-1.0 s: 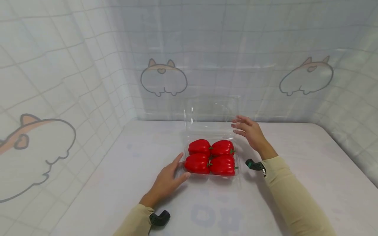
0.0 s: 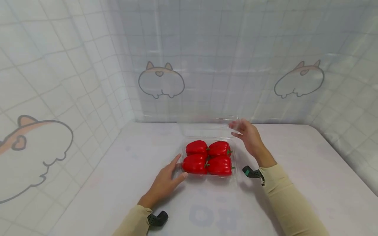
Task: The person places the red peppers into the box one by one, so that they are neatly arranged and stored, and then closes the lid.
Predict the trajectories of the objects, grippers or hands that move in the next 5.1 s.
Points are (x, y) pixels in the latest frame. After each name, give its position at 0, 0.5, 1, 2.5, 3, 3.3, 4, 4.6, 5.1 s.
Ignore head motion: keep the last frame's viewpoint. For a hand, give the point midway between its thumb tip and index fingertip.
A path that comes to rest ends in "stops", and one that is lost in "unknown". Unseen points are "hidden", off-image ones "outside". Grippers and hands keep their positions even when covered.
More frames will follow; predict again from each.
clear plastic clamshell box with hinged lid: (209, 143) (209, 147) (208, 153) stops
left hand: (179, 166) (179, 166) (178, 166) (171, 162) (172, 163) stops
right hand: (232, 122) (231, 127) (229, 137) (225, 159) (230, 155) (235, 160) (234, 166) stops

